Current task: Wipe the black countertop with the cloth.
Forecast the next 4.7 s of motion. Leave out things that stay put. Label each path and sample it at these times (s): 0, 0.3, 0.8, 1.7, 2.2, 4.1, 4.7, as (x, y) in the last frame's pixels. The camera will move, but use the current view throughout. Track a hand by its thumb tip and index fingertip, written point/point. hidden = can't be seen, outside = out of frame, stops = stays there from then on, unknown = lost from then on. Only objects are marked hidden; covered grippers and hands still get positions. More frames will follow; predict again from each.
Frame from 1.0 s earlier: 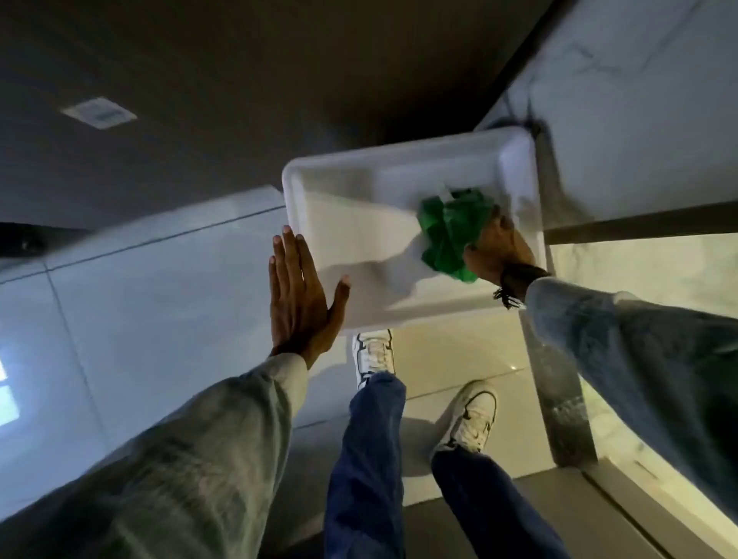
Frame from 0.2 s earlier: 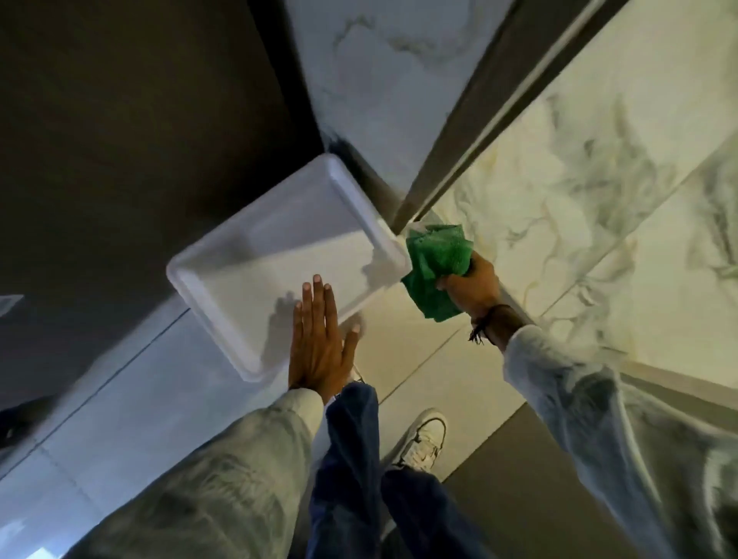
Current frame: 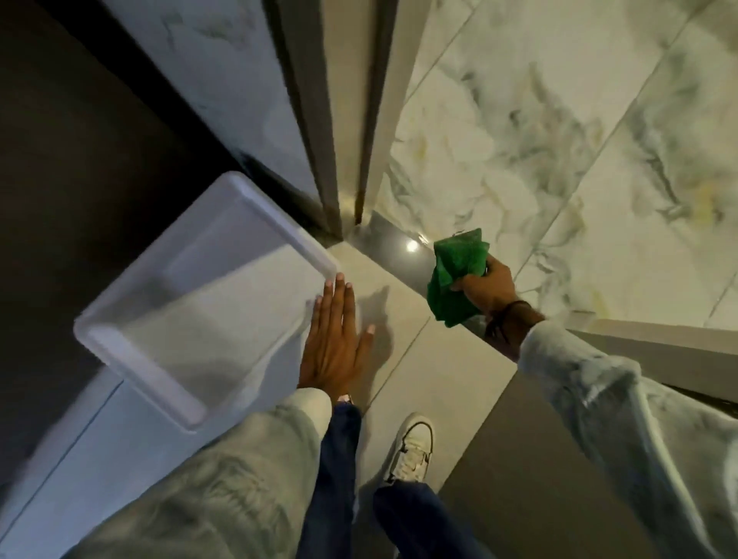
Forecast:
green cloth: (455, 275) (444, 253) (379, 237) (370, 230) (409, 236) (469, 286) (463, 304)
left hand: (369, 324)/(346, 286) (389, 295)/(371, 271) (360, 286)/(342, 268) (359, 285)/(341, 267) (359, 286)/(341, 268) (378, 289)/(360, 268) (382, 291)/(364, 269)
right hand: (452, 289)/(458, 265) (443, 267)/(449, 247) (365, 242)/(384, 220) (355, 233)/(375, 212) (394, 235)/(418, 223) (461, 277)/(485, 283) (441, 306)/(452, 309)

